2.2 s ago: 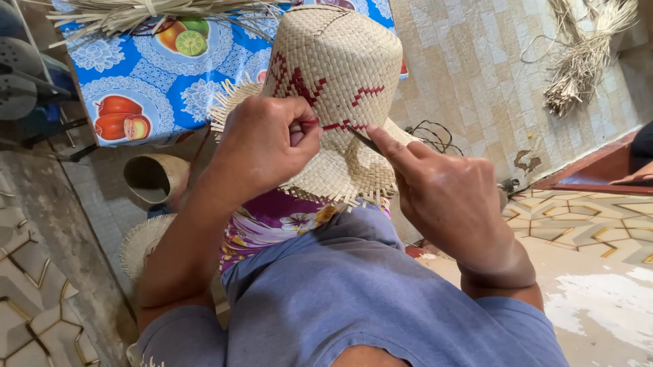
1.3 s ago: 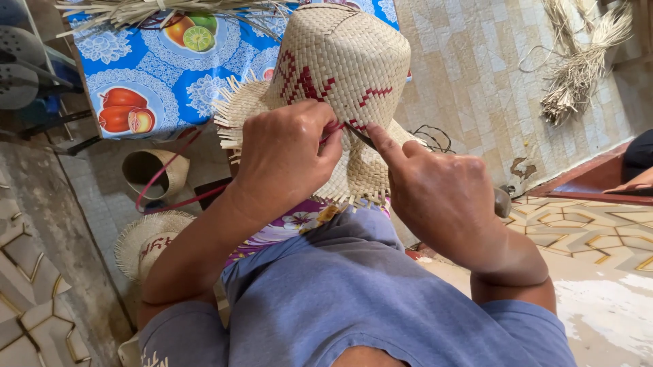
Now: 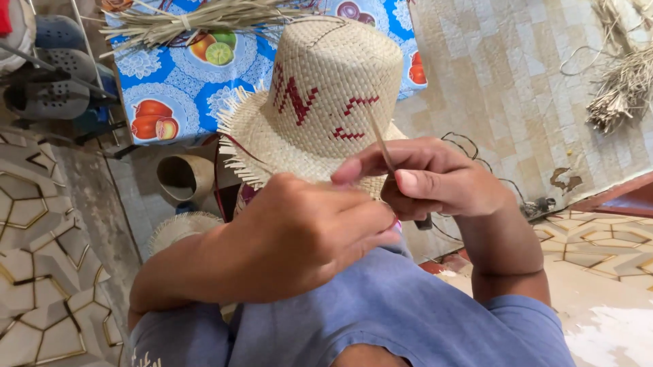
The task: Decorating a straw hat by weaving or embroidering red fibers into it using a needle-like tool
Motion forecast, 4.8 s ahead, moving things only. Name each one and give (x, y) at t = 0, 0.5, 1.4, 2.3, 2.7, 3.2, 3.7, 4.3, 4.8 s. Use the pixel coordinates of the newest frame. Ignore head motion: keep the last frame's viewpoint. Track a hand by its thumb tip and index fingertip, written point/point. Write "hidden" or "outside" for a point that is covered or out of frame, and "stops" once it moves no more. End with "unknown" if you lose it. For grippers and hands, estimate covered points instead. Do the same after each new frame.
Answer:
small knife: (390, 163) (426, 146) (489, 117) (466, 77) (445, 123) (442, 68) (383, 91) (377, 94) (375, 94)
red fiber strip: (245, 153) (342, 168) (479, 52) (382, 12) (387, 14) (408, 15) (357, 109) (318, 135) (289, 145)
thin needle-like weaving tool: (342, 186) (578, 69) (391, 110) (377, 104) (377, 114) (364, 107) (328, 128) (269, 154) hidden
left hand: (390, 239)/(367, 235) (343, 178)/(320, 189) (333, 131)/(342, 126) (330, 133)/(337, 126) (327, 126)/(329, 134) (341, 143)/(311, 136) (310, 141)/(296, 156) (299, 149)/(289, 160) (133, 189)/(137, 202)
right hand: (406, 177)/(350, 178) (562, 51)/(606, 21) (422, 97)/(483, 143) (399, 87)/(433, 101) (394, 102)/(427, 128) (388, 91)/(415, 93) (371, 105)/(388, 99) (376, 119)/(387, 98) (369, 123)/(386, 96)

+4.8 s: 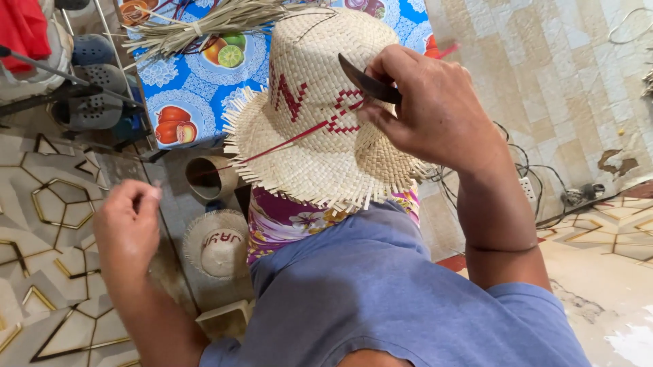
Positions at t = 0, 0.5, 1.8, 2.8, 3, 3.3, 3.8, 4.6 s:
small knife: (371, 84) (368, 114) (385, 75) (385, 87) (390, 82) (391, 81) (407, 72) (396, 55)
red fiber strip: (291, 141) (318, 121) (315, 124) (322, 123) (314, 129) (283, 148) (328, 124) (181, 197)
left hand: (150, 189)/(154, 200) (333, 130)/(307, 136) (317, 133)/(308, 135) (329, 128)/(317, 132) (293, 142)/(290, 150) (232, 184)/(226, 187) (331, 125)/(319, 133) (334, 126)/(315, 134)
right hand: (367, 114)/(382, 85) (358, 115)/(375, 99) (363, 97)/(387, 97) (363, 105)/(379, 103) (368, 100)/(381, 97) (369, 96)/(387, 93) (376, 90)/(384, 91) (393, 74)/(385, 92)

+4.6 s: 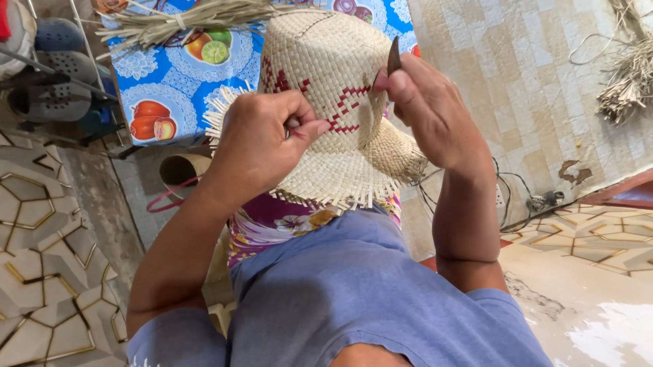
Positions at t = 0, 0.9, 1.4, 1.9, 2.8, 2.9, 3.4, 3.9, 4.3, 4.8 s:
small knife: (394, 59) (421, 105) (356, 136) (352, 135) (401, 146) (399, 167) (487, 95) (455, 116) (432, 130) (460, 129)
red fiber strip: (168, 196) (162, 186) (166, 180) (161, 192) (251, 271) (73, 317) (386, 134) (177, 112) (368, 181) (347, 173)
thin needle-like weaving tool: hidden hidden hidden hidden hidden hidden (413, 93) (385, 115) (367, 129) (369, 109)
left hand: (328, 127)/(309, 134) (322, 126)/(307, 139) (323, 136)/(311, 137) (323, 131)/(316, 137) (412, 68)/(422, 85) (421, 60)/(428, 79) (371, 93)/(400, 73) (329, 136)/(320, 148) (346, 146)/(332, 148) (314, 126)/(327, 120)
right hand: (392, 78)/(381, 95) (429, 121)/(411, 100) (397, 156)/(355, 122) (404, 161)/(356, 124) (410, 115)/(399, 128) (407, 129)/(407, 146) (439, 105)/(427, 105) unknown

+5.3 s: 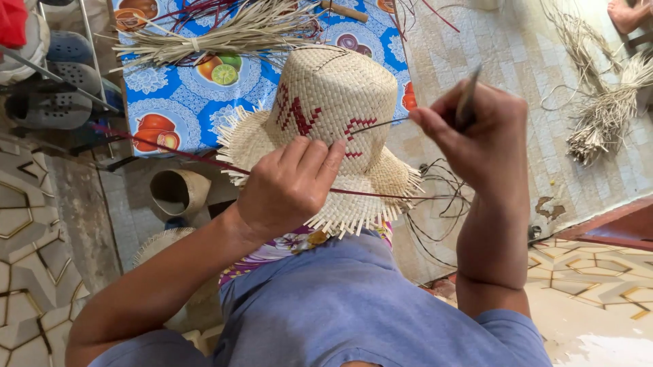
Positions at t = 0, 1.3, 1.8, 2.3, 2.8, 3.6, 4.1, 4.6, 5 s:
woven straw hat with red letters: (331, 133) (334, 143) (329, 146) (327, 142) (333, 132) (337, 135) (336, 129) (335, 130) (330, 133)
small knife: (466, 102) (372, 123) (384, 121) (377, 118) (384, 108) (387, 109) (392, 104) (377, 125) (376, 113)
red fiber strip: (362, 194) (350, 201) (351, 203) (322, 154) (293, 151) (335, 124) (258, 160) (151, 167) (312, 149)
thin needle-like weaving tool: (382, 124) (325, 154) (350, 134) (299, 164) (295, 139) (289, 96) (79, 177) (228, 51) (243, 67)
left hand: (334, 149)/(340, 142) (336, 160)/(307, 151) (312, 155)/(312, 165) (294, 165)/(293, 169) (176, 198)/(189, 206) (339, 148)/(317, 152) (149, 195)/(142, 207) (335, 148)/(304, 153) (282, 170)/(265, 171)
right hand: (409, 111)/(438, 128) (351, 137)/(379, 135) (361, 129)/(379, 135) (360, 136)/(379, 124) (360, 135)/(390, 115) (361, 138)/(388, 122) (365, 134)/(394, 112) (343, 145)/(378, 126) (343, 142)/(382, 123)

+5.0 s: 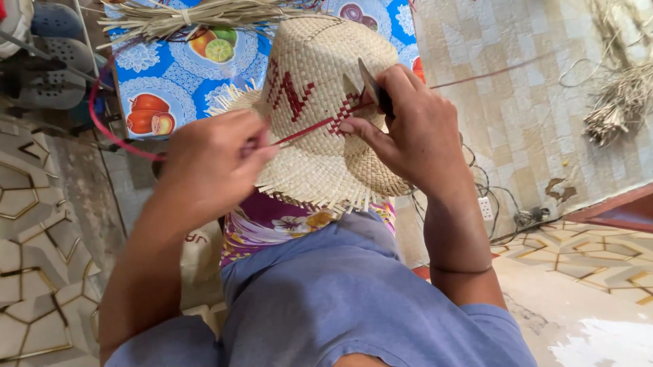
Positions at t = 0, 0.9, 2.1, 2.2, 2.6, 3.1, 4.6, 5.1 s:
woven straw hat with red letters: (322, 112) (325, 107) (326, 112) (327, 113) (323, 113) (323, 113) (326, 109) (327, 94)
small knife: (375, 90) (384, 93) (389, 92) (390, 92) (389, 82) (420, 77) (360, 137) (373, 139)
red fiber strip: (306, 131) (327, 121) (316, 124) (305, 129) (317, 104) (319, 111) (335, 104) (352, 114)
thin needle-like weaving tool: (226, 38) (266, 80) (260, 89) (261, 95) (252, 82) (256, 81) (262, 81) (283, 83)
left hand: (274, 153)/(256, 154) (322, 131)/(300, 134) (301, 137)/(284, 142) (281, 144)/(268, 149) (327, 125)/(308, 130) (316, 125)/(309, 139) (325, 125)/(321, 131) (336, 126)/(327, 134)
right hand: (339, 122)/(382, 101) (368, 104)/(379, 108) (371, 101)/(375, 110) (373, 100)/(374, 109) (395, 88)/(374, 112) (415, 91)/(403, 105) (403, 159)/(364, 124) (395, 162)/(369, 141)

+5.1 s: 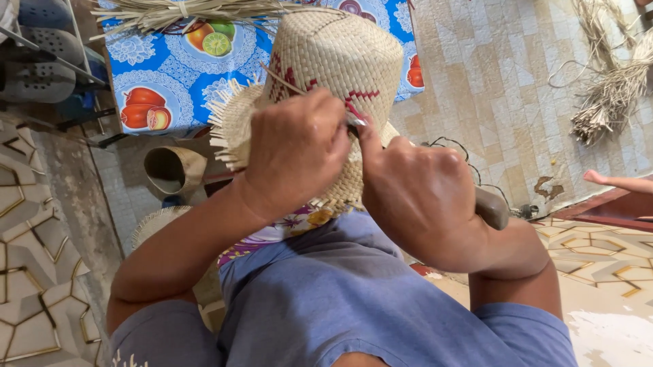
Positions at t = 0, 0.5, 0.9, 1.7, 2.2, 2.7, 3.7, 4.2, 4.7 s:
woven straw hat with red letters: (329, 92) (329, 99) (329, 99) (341, 101) stops
small knife: (372, 138) (403, 111) (598, 42) (491, 111) (458, 51) (453, 79) (379, 66) stops
red fiber strip: (353, 112) (383, 151) (408, 85) (412, 106) (405, 101) (426, 66) (343, 116) (306, 139) (328, 130)
thin needle-like weaving tool: (284, 81) hidden hidden (389, 105) (378, 91) (377, 100) (289, 138) (207, 191) (266, 169)
left hand: (337, 124)/(327, 132) (349, 148)/(361, 144) (306, 140)/(300, 157) (343, 124)/(351, 116) (347, 127)/(350, 115) (340, 136)/(320, 133) (274, 159)/(266, 161) (228, 193)/(220, 206) (284, 127)/(267, 144)
right hand: (394, 160)/(369, 140) (402, 139)/(368, 113) (536, 37)/(551, 54) (422, 101)/(495, 145) (402, 71)/(431, 77) (398, 85)/(454, 105) (351, 105)/(390, 91) (377, 104)/(390, 87) (367, 96)/(396, 91)

